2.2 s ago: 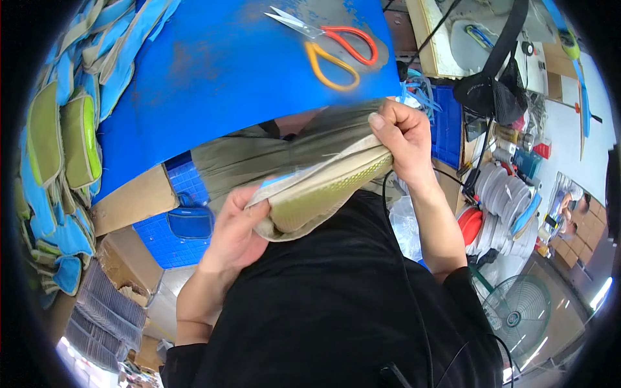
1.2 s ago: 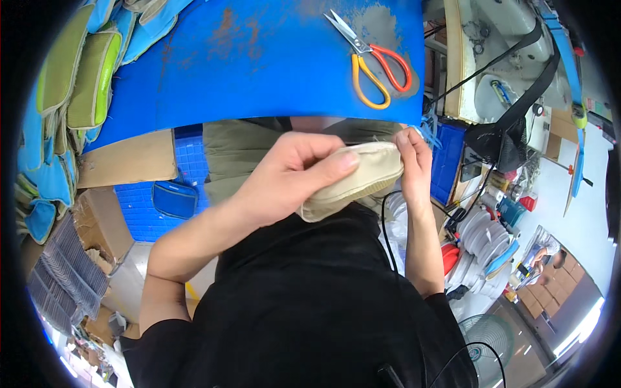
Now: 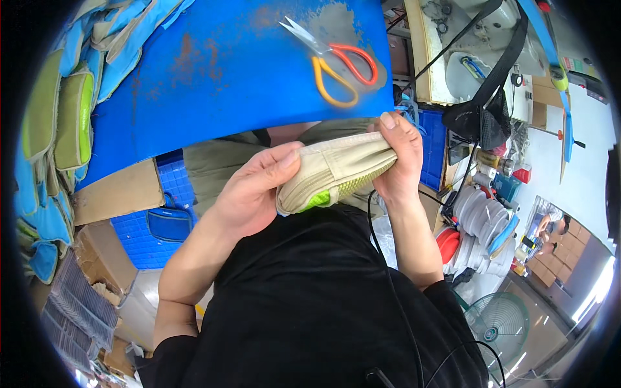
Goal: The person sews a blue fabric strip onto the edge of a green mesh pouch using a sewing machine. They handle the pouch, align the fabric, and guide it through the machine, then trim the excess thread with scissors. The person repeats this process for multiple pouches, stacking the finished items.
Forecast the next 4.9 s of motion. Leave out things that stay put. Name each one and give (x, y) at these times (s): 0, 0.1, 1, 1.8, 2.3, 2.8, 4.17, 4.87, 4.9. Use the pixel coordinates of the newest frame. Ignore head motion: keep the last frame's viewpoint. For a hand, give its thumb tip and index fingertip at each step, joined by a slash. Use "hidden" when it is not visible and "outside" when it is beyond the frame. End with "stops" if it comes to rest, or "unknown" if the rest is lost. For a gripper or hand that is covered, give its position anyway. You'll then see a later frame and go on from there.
green mesh zippered pouch: (337, 172) (337, 171) (330, 145) (354, 153) (282, 144) (262, 54) outside stops
blue and beige fabric zipper loop: hidden hidden hidden hidden hidden hidden (258, 54) (253, 66) (251, 65)
left hand: (292, 156)/(325, 153) (293, 157)/(322, 151) (277, 119)/(271, 97) (277, 128)/(311, 129) (196, 126)/(191, 127) (176, 41)/(175, 50) (97, 52)/(126, 37) (185, 68)/(207, 57) (186, 69)/(205, 59)
right hand: (389, 120)/(385, 138) (388, 120)/(383, 137) (408, 120)/(375, 109) (391, 106)/(365, 105) (345, 172)/(372, 177) (349, 97)/(358, 80) (412, 41)/(393, 19) (309, 112)/(311, 67) (309, 120)/(315, 64)

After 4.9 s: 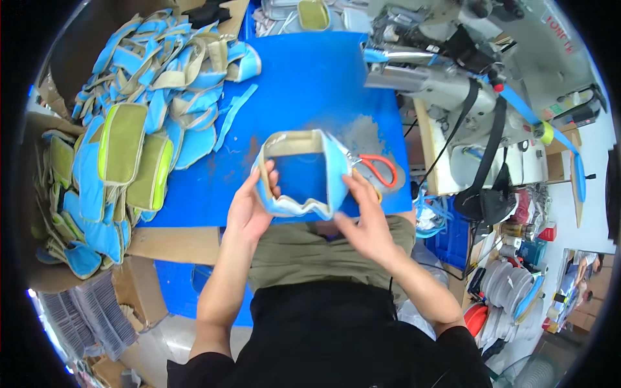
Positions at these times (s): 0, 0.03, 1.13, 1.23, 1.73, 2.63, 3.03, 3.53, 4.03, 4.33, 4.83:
blue and beige fabric zipper loop: (303, 175) (301, 173) (253, 195) (252, 195) (291, 185) (296, 203) (285, 201) (292, 199) (279, 227) (289, 243) (288, 272)
green mesh pouch panel: (122, 143) (122, 143) (122, 143) (122, 143) (122, 143) (122, 143) (122, 143) (122, 143) (144, 149) (166, 158) (191, 148)
left hand: (252, 167)/(268, 160) (254, 168)/(267, 161) (174, 159)/(180, 140) (172, 160)/(177, 142) (283, 188)/(315, 173) (261, 177)/(278, 155) (264, 174)/(279, 154) (181, 182)/(184, 178) (180, 171)/(195, 167) (185, 154)/(180, 129) (194, 145)/(189, 138)
right hand: (342, 212)/(343, 178) (341, 218)/(345, 176) (327, 246)/(334, 241) (332, 242)/(340, 237) (309, 223)/(320, 218) (316, 216)/(321, 211) (317, 212)/(320, 208) (326, 215)/(330, 212) (304, 258)/(300, 254) (310, 279)/(306, 275) (312, 297)/(305, 294)

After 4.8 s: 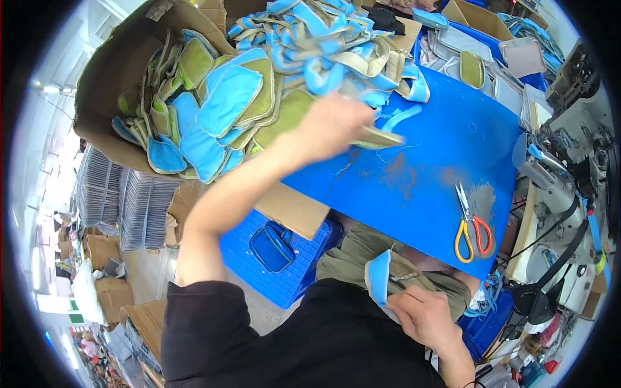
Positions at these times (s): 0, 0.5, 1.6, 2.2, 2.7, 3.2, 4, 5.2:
blue and beige fabric zipper loop: (388, 279) (391, 263) (380, 263) (375, 263) (369, 265) (371, 267) (379, 258) (435, 247)
green mesh pouch panel: (364, 134) (416, 243) (387, 242) (382, 239) (368, 241) (373, 242) (386, 233) (470, 239)
stack of green and blue fabric panels: (247, 112) (247, 112) (250, 116) (264, 128) (309, 126) (325, 118) stops
left hand: (363, 132)/(364, 125) (410, 249)/(414, 239) (223, 127)/(241, 135) (261, 140)/(259, 142) (323, 148)/(322, 150) (319, 179)/(317, 149) (367, 178)/(362, 171) (435, 232)/(435, 223)
right hand: (394, 308)/(392, 303) (411, 261)/(414, 254) (405, 270)/(410, 265) (400, 267)/(406, 262) (394, 267)/(400, 263) (393, 270)/(398, 265) (404, 264)/(410, 260) (445, 261)/(452, 259)

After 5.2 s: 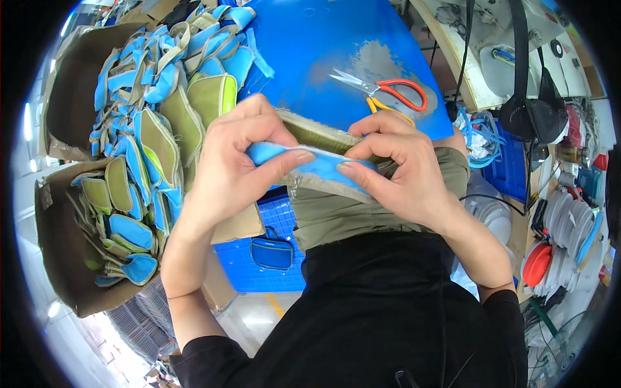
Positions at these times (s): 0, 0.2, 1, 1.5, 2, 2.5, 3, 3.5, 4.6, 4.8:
blue and beige fabric zipper loop: (315, 168) (317, 169) (310, 196) (313, 231) (310, 155) (297, 53) (293, 48) (293, 35) (299, 99) (299, 99)
green mesh pouch panel: (320, 136) (323, 141) (317, 178) (319, 213) (325, 118) (325, 59) (318, 53) (329, 53) (319, 85) (319, 85)
left hand: (298, 156)/(286, 149) (307, 150)/(290, 146) (287, 193)/(261, 211) (292, 238)/(262, 261) (288, 106)/(245, 100) outside outside outside outside outside
right hand: (348, 170)/(355, 160) (350, 173)/(354, 162) (347, 200)/(379, 198) (352, 242)/(385, 239) (347, 141)/(350, 144) (343, 6)/(336, 14) outside/(318, 6) outside (436, 36)/(443, 9) outside

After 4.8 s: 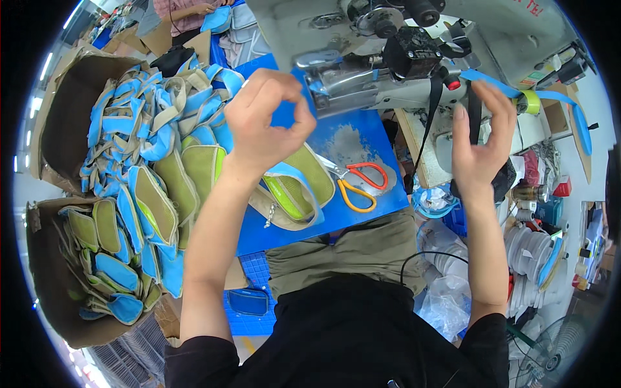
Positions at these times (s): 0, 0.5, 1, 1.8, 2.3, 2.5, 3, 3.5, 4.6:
blue binding tape: (490, 82) (473, 76) (474, 77) (475, 77) (480, 85) (480, 85) (483, 84) (480, 82) (475, 95)
left hand: (303, 97)/(302, 93) (302, 93)/(304, 93) (316, 103)/(301, 90) (319, 107)/(306, 101) (316, 106)/(306, 103) (323, 100)/(312, 103) (316, 94)/(306, 94) (327, 97)/(310, 101) (283, 164)/(281, 176)
right hand: (461, 108)/(473, 86) (462, 93)/(476, 65) (457, 83)/(472, 61) (457, 76)/(473, 63) (462, 74)/(471, 73) (465, 74)/(474, 75) (468, 77)/(479, 78) (469, 77)/(479, 78) (328, 171)/(336, 151)

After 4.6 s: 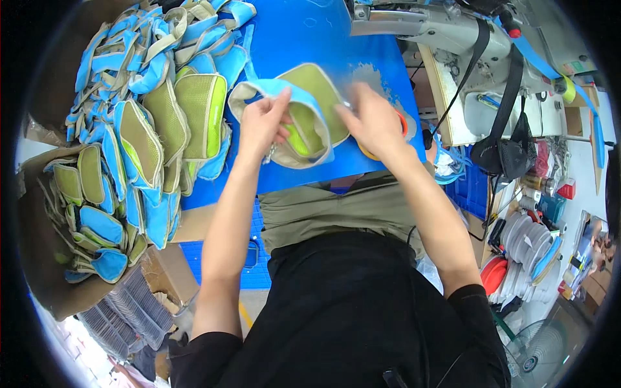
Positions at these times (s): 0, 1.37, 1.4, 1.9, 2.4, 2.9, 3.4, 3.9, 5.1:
blue and beige fabric zipper loop: (286, 116) (270, 140) (270, 140) (282, 155) (281, 157) (291, 155) (296, 164) (293, 168) (314, 55)
green mesh pouch panel: (312, 105) (290, 107) (291, 107) (293, 99) (305, 117) (314, 130) (308, 144) (303, 148) (344, 85)
left hand: (291, 97)/(287, 112) (270, 146)/(272, 120) (267, 145)/(272, 121) (273, 116)/(293, 126) (268, 145)/(262, 134) (279, 133)/(264, 132) (275, 151)/(253, 154) (273, 156)/(247, 161) outside
right hand: (343, 110)/(354, 90) (301, 149)/(306, 138) (301, 150)/(307, 139) (307, 158)/(314, 152) (324, 160)/(331, 153) (335, 157)/(347, 154) (333, 163)/(353, 163) (332, 165)/(353, 167) (363, 27)/(342, 30)

